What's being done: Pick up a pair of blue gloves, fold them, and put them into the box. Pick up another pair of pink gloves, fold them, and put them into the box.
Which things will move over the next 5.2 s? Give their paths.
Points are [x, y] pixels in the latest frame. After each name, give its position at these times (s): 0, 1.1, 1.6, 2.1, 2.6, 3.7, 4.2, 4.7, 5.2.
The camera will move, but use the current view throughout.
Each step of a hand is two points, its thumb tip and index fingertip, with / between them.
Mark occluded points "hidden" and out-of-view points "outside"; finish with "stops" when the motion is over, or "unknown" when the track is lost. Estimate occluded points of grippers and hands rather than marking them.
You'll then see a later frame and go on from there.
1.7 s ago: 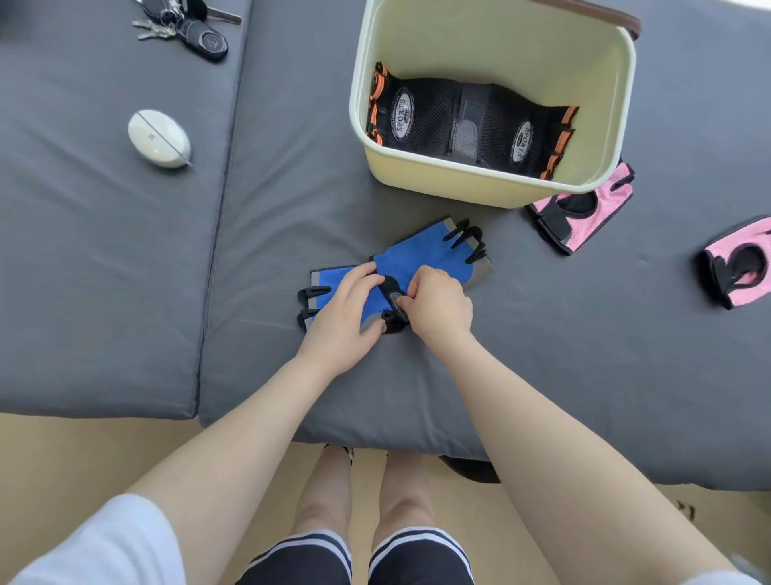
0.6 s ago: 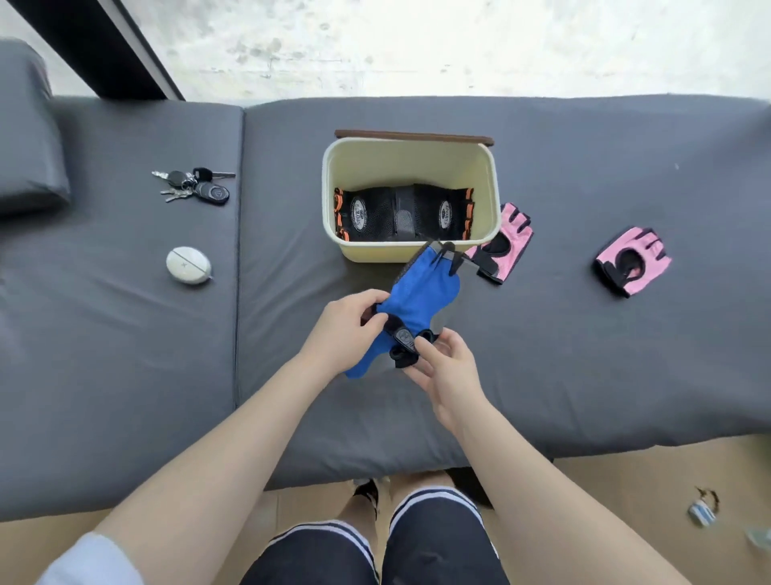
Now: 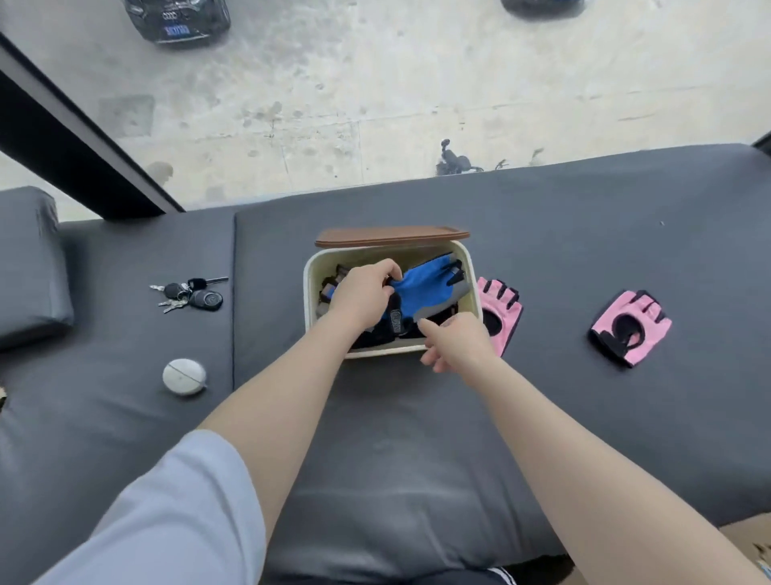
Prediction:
pair of blue gloves: [404, 296] [414, 301] [387, 301] stops
pink fingerless glove: [498, 314] [490, 311] [503, 340] [531, 380] [526, 386] [356, 432] [378, 468] [404, 383] [425, 450]
pink fingerless glove: [630, 327] [630, 327] [630, 327] [630, 327] [618, 346] [381, 483] [399, 499] [455, 431] [480, 492]
left hand: [388, 282]/[397, 277] [409, 288]/[420, 270] [466, 310]/[476, 309] [556, 351]/[563, 346] [548, 361]/[558, 366] [319, 488]/[339, 474] [365, 500]/[375, 513] [417, 452]/[428, 473] [441, 470]/[460, 481]
right hand: [422, 323]/[428, 347] [497, 333]/[489, 319] [493, 359]/[501, 350] [581, 357]/[573, 356] [598, 367]/[597, 354] [356, 523]/[343, 480] [383, 513]/[367, 507] [436, 495]/[435, 484] [459, 474]/[436, 475]

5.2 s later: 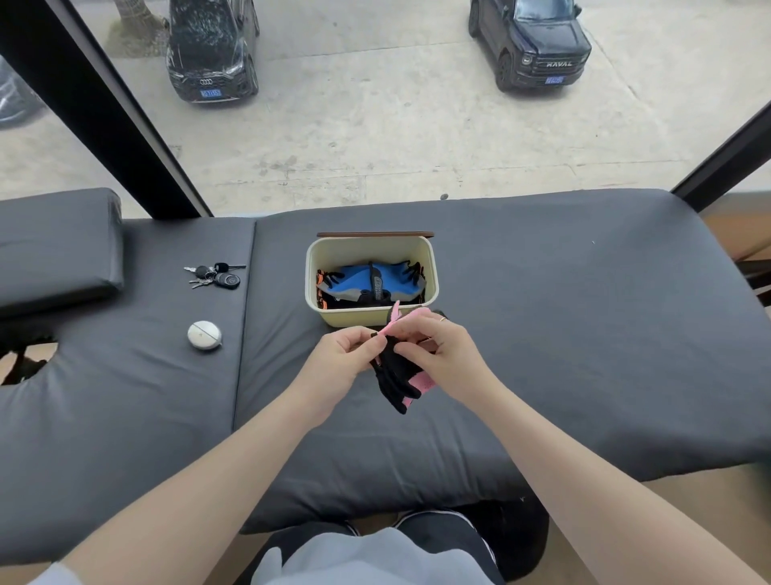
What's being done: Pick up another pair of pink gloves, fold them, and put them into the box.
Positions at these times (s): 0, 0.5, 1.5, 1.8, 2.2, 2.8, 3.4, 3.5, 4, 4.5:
pink fingerless glove: [385, 368] [386, 325] [355, 287] [363, 297] [339, 303] [351, 367] [318, 421] [321, 421] [331, 410] [318, 409]
pink fingerless glove: [412, 362] [420, 319] [384, 287] [396, 304] [378, 340] [390, 404] [367, 411] [369, 408] [379, 398] [383, 392]
left hand: [385, 338]/[397, 345] [380, 330]/[390, 333] [366, 323]/[379, 319] [353, 326]/[366, 324] [357, 324]/[367, 325] [336, 376]/[349, 368] [316, 393]/[317, 396] [329, 390]/[331, 393] [341, 395]/[331, 375] [337, 423]/[354, 400]
right hand: [397, 345]/[381, 335] [388, 335]/[388, 334] [384, 325]/[389, 338] [402, 339]/[398, 344] [404, 361]/[417, 341] [381, 359]/[373, 350] [351, 391]/[350, 388] [349, 388]/[349, 386] [357, 378]/[354, 374] [367, 396]/[357, 390]

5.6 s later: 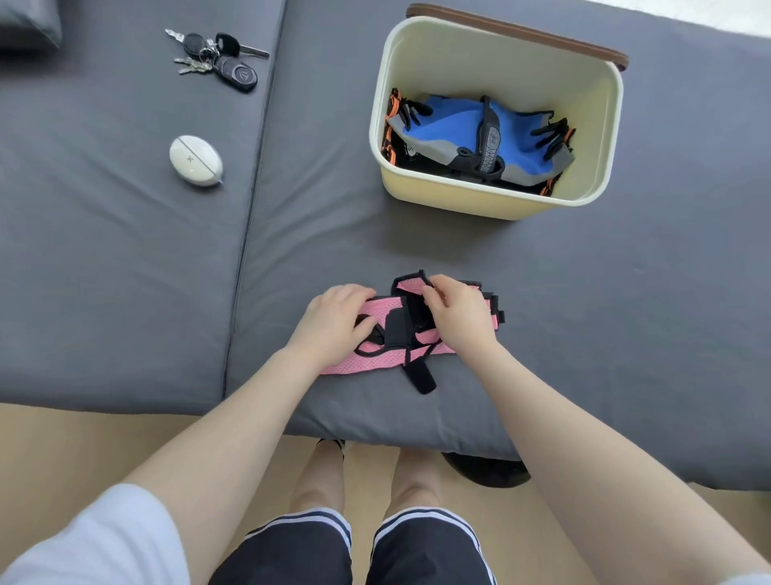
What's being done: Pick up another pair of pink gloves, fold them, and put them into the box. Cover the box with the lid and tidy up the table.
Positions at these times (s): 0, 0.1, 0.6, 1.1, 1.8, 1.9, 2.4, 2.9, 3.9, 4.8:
pink fingerless glove: [367, 335] [369, 339] [363, 323] [356, 303] [349, 303] [350, 303] [352, 305] [364, 297] [436, 103] [461, 120]
pink fingerless glove: [446, 316] [445, 319] [449, 314] [445, 312] [448, 309] [449, 310] [444, 314] [424, 361] [485, 188] [477, 194]
brown box lid: [518, 33] [518, 33] [518, 33] [518, 33] [518, 33] [518, 33] [518, 33] [518, 33] [518, 33] [526, 10]
left hand: [370, 312]/[372, 289] [371, 313]/[371, 293] [384, 274]/[385, 274] [350, 361]/[385, 339] [358, 326]/[389, 304] [358, 326]/[388, 306] [370, 338]/[385, 343] [371, 345]/[367, 323] [448, 151]/[451, 142] [457, 64]/[469, 58]
right hand: [428, 287]/[422, 300] [420, 288]/[413, 281] [414, 299]/[411, 291] [436, 397]/[419, 358] [411, 313]/[416, 323] [409, 310]/[418, 323] [413, 326]/[419, 278] [408, 324]/[423, 319] [496, 109]/[506, 80] [570, 61]/[561, 7]

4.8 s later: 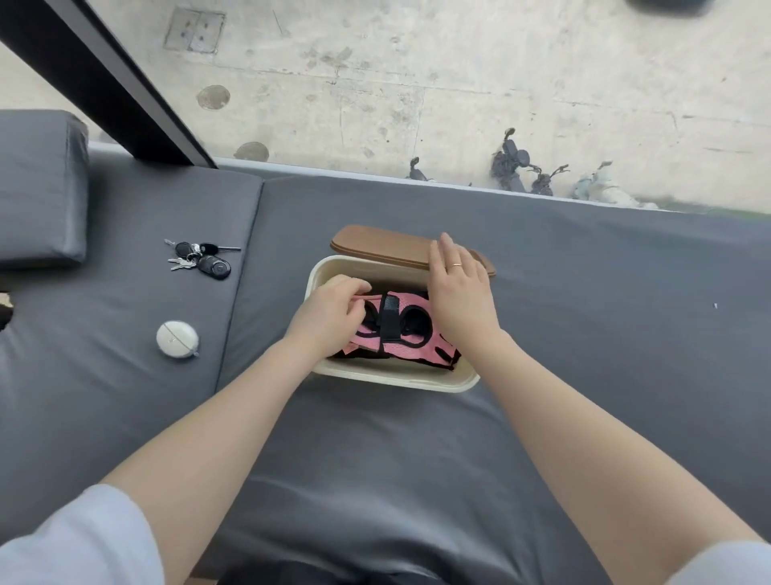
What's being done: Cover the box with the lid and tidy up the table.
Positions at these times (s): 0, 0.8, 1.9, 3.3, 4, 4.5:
pink fingerless glove: [367, 326] [349, 348] hidden hidden hidden hidden
cream plastic box: [393, 326] [387, 361] [397, 336] [394, 347] [395, 351] [393, 342]
brown box lid: [410, 248] [407, 298] [400, 342] [396, 339] [396, 345] [395, 334]
left hand: [356, 297]/[370, 284] [303, 321]/[307, 283] [318, 323]/[310, 297] [339, 264]/[342, 263] [313, 314]/[301, 319] [314, 306]/[304, 318]
right hand: [444, 283]/[434, 246] [446, 313]/[425, 284] [479, 385]/[506, 362] [461, 296]/[460, 292] [476, 376]/[483, 384] [474, 361]/[483, 375]

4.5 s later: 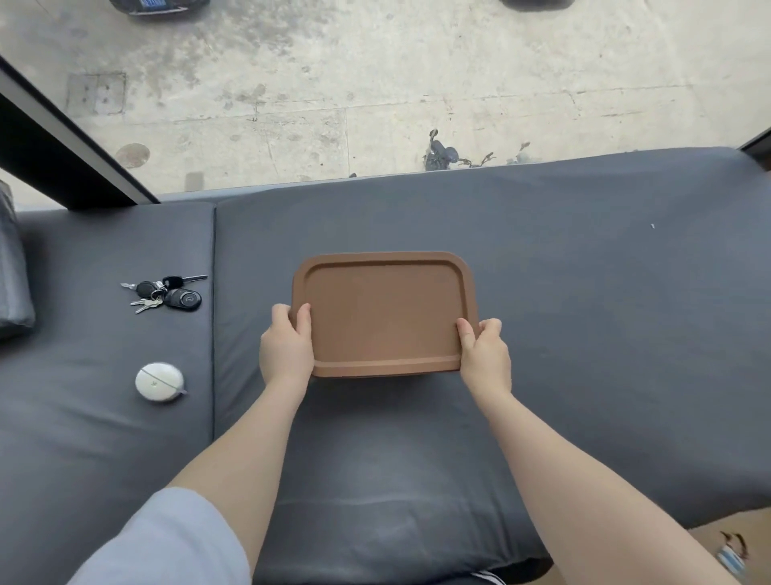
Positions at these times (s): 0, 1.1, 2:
cream plastic box: [385, 321] [301, 200] [313, 215]
brown box lid: [385, 314] [300, 192] [313, 210]
left hand: [302, 302]/[293, 319] [226, 237]/[216, 230] [268, 159]/[261, 164]
right hand: [466, 317]/[476, 329] [384, 208]/[376, 218] [327, 147]/[345, 154]

